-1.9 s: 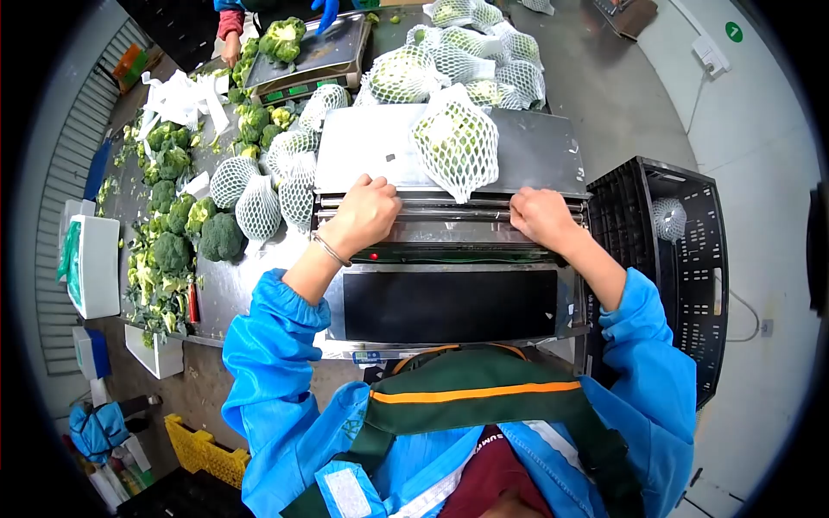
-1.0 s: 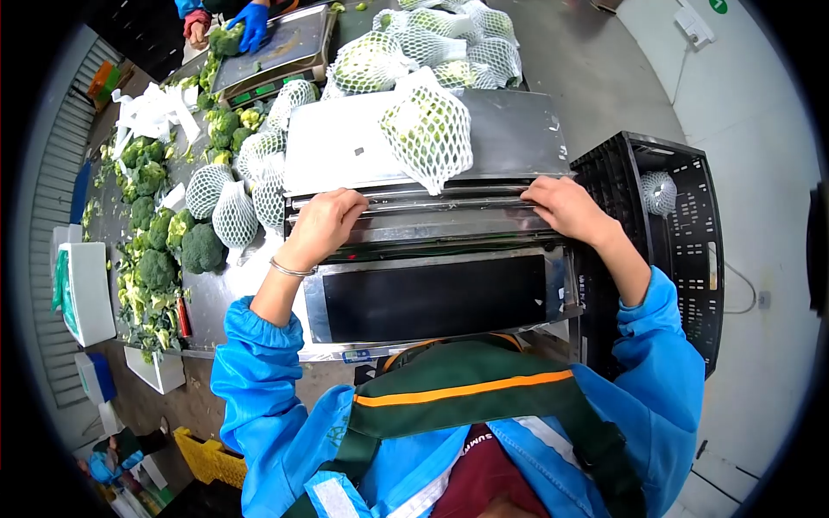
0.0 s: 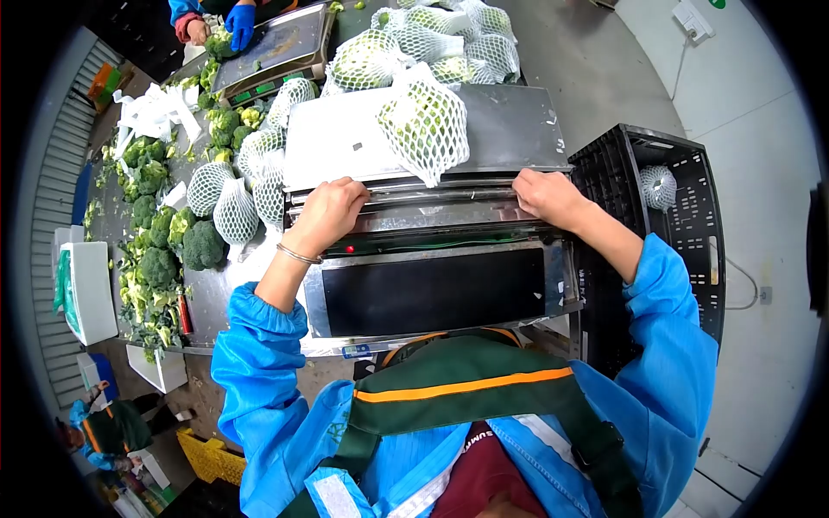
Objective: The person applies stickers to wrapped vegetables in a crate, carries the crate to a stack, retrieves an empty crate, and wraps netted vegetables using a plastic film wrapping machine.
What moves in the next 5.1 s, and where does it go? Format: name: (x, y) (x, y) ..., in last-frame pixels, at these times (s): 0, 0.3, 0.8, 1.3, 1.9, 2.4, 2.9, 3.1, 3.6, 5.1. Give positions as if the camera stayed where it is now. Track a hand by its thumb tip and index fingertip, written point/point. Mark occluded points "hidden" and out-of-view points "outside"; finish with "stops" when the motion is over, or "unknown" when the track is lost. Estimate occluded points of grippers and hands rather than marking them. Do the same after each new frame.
clear plastic wrapping film: (440, 208) (442, 208) (444, 205) (439, 208) (434, 209) (407, 205) (393, 213) (406, 215) (427, 199) (434, 200)
left hand: (362, 200)/(360, 199) (360, 199)/(358, 200) (356, 203)/(354, 202) (361, 199)/(357, 200) (360, 194)/(358, 194) (346, 198)/(346, 198) (343, 208)/(346, 205) (346, 221)/(352, 215) (352, 218)/(356, 213) (348, 204)/(351, 202)
right hand: (523, 194)/(525, 189) (529, 194)/(526, 184) (530, 180)/(527, 169) (523, 198)/(526, 196) (508, 201)/(504, 189) (457, 187)/(461, 183) (439, 222)/(439, 219) (468, 225)/(466, 218) (509, 184)/(498, 179) (514, 196)/(511, 188)

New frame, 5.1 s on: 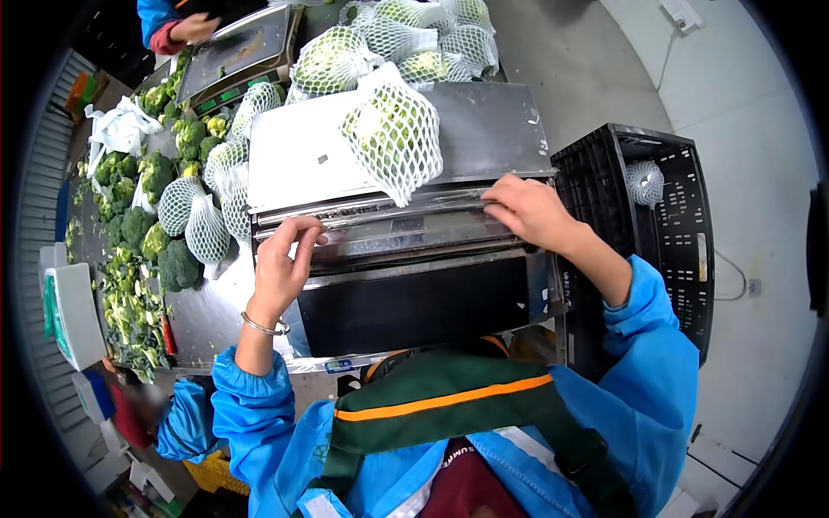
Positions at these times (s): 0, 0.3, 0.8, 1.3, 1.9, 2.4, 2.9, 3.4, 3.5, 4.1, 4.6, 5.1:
netted broccoli: (391, 135) (391, 135) (391, 135) (391, 135) (391, 135) (391, 135) (391, 135) (391, 135) (391, 135) (388, 134) (446, 340) (427, 340)
clear plastic wrapping film: (405, 220) (402, 218) (407, 214) (403, 215) (416, 214) (415, 215) (414, 213) (430, 227) (427, 235) (414, 181) (413, 272) (412, 219)
left hand: (313, 231)/(316, 228) (314, 234)/(316, 229) (310, 234)/(312, 230) (305, 237)/(308, 234) (309, 236)/(312, 235) (313, 239)/(315, 236) (315, 238)/(316, 235) (305, 258)/(307, 256) (284, 273)/(290, 271) (349, 164)/(348, 89) (372, 370)/(389, 341) (312, 331)/(321, 337)
right hand: (493, 210)/(490, 200) (480, 209)/(479, 202) (483, 198)/(482, 193) (464, 203)/(466, 197) (510, 209)/(506, 199) (504, 200)/(506, 197) (505, 203)/(504, 200) (525, 233)/(526, 226) (550, 234)/(554, 231) (416, 148)/(403, 93) (493, 341)/(477, 321) (536, 310)/(530, 331)

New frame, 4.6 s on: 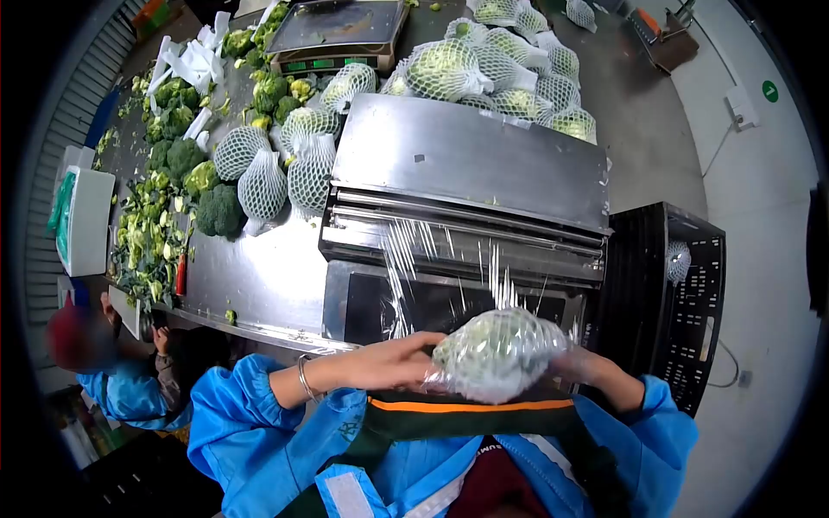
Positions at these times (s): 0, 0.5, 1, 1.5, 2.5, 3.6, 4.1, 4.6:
netted broccoli: (499, 354) (474, 350) (499, 395) (729, 341) hidden (677, 257) stops
netted broccoli: hidden hidden hidden (499, 150) (254, 123) (514, 157) (509, 157) (518, 356)
clear plastic wrapping film: (460, 287) (470, 239) (470, 239) (470, 239) (470, 239) (470, 250) (488, 195) (474, 292)
left hand: (437, 365)/(446, 343) (361, 316)/(369, 324) (473, 380)/(481, 376) (542, 326)/(565, 297) (235, 123)/(242, 117) (365, 247)/(364, 262) (446, 158)/(479, 104) (471, 394)/(479, 313)
right hand: (540, 363)/(521, 344) (570, 346)/(563, 363) (567, 380)/(556, 369) (733, 362)/(727, 326) (639, 238)/(638, 225) (593, 289)/(594, 292) (540, 177)/(549, 121) (552, 375)/(546, 323)

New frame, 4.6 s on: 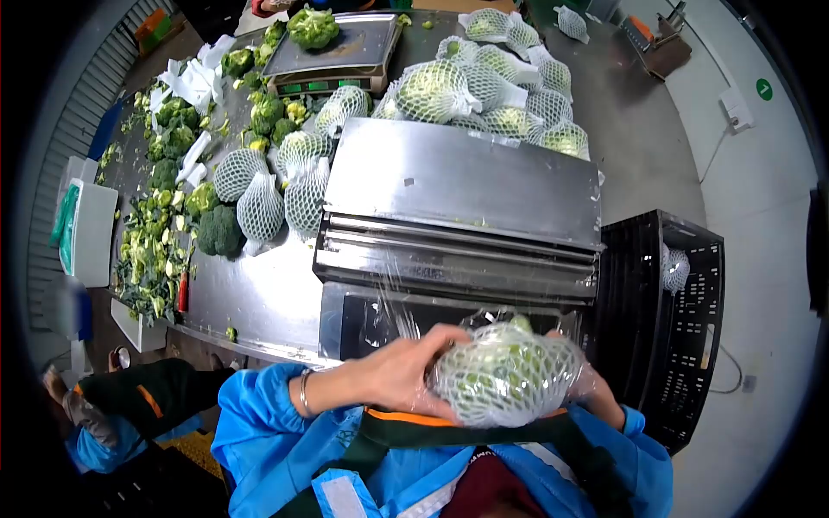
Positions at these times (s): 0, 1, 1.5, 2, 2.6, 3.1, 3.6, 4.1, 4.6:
netted broccoli: (505, 374) (455, 401) (708, 352) (652, 260) (636, 302) (631, 294) (626, 292) (633, 279) (629, 272)
clear plastic wrapping film: (466, 311) (477, 264) stops
left hand: (455, 412)/(464, 334) (442, 390)/(447, 380) (602, 360)/(612, 313) (649, 360)/(672, 340) (649, 308)/(655, 279) (644, 289)/(654, 279) (641, 304)/(644, 263) (637, 285)/(653, 260) (639, 275)/(648, 252)
right hand: (539, 393)/(534, 341) (496, 383)/(483, 387) (716, 361)/(704, 330) (666, 275)/(666, 271) (679, 284)/(689, 277) (663, 275)/(675, 275) (675, 268)/(686, 263) (689, 268)/(694, 267) (688, 277)/(704, 269)

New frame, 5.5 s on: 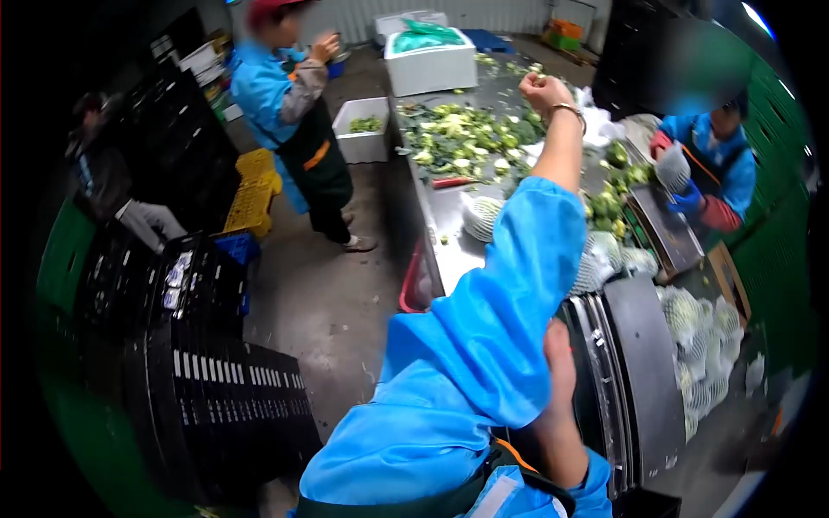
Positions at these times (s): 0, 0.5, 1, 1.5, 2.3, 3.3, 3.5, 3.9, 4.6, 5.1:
netted broccoli: (483, 216) (483, 216) (497, 212) (593, 252) (665, 405) (659, 383) (659, 383) (659, 383) (546, 454) (526, 440)
bare dark green broccoli: (523, 207) (523, 207) (523, 207) (523, 207) (527, 172) hidden hidden hidden hidden hidden
clear plastic wrapping film: (593, 409) (593, 409) (593, 409) (593, 409) (593, 409) (583, 403) (584, 409) (650, 383) (544, 428) (582, 406)
left hand: (545, 84)/(535, 77) (544, 105)/(551, 99) (493, 232)/(486, 198) (562, 284)/(589, 216) (534, 170)/(517, 164) (606, 349)/(596, 337) (605, 330)/(595, 336) (657, 326)/(677, 331) (571, 403)/(568, 405) (549, 345)/(544, 355)
right hand: (543, 336)/(524, 336) (468, 282)/(481, 254) (556, 378)/(556, 376) (599, 299)/(622, 294) (677, 417)/(677, 414) (624, 453)/(619, 465) (630, 478)/(622, 485) (691, 414)/(697, 402) (568, 495)/(564, 479) (568, 506)/(561, 502)

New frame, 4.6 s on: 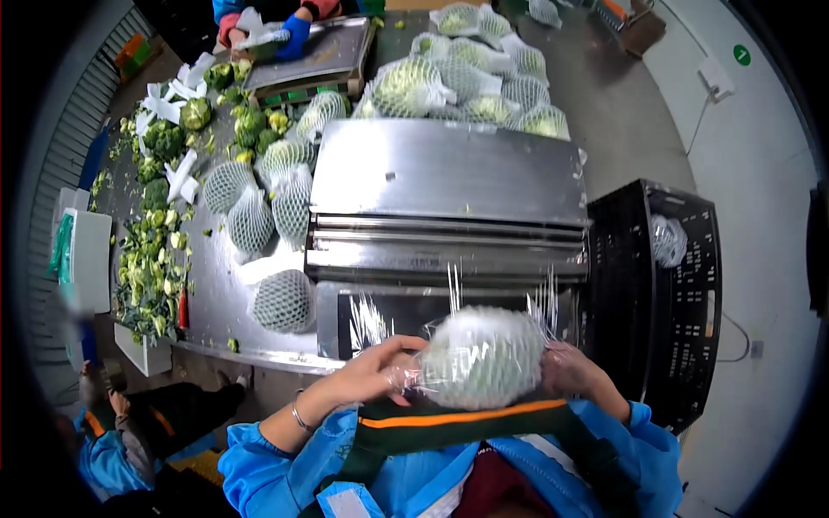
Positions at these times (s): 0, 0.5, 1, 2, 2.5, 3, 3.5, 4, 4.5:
netted broccoli: (482, 357) (460, 354) (443, 403) (669, 290) stops
netted broccoli: (408, 88) (408, 88) (408, 88) (406, 82) (467, 168) (480, 170) (480, 170) (497, 224) (466, 353)
clear plastic wrapping film: (460, 304) (455, 241) (455, 241) (455, 241) (455, 241) (456, 248) (498, 157) (478, 241) (437, 311)
left hand: (415, 371)/(425, 346) (344, 334)/(354, 344) (447, 370)/(455, 369) (412, 93)/(386, 63) (476, 185)/(429, 145) (383, 253)/(364, 255) (393, 126)/(411, 116) (444, 250)/(453, 175) (396, 365)/(407, 366)
right hand: (543, 367)/(524, 346) (562, 341)/(552, 351) (498, 386)/(481, 375) (688, 306)/(687, 314) (518, 172)/(530, 142) (538, 253)/(549, 258) (606, 141)/(597, 140) (523, 267)/(513, 209) (530, 363)/(521, 360)

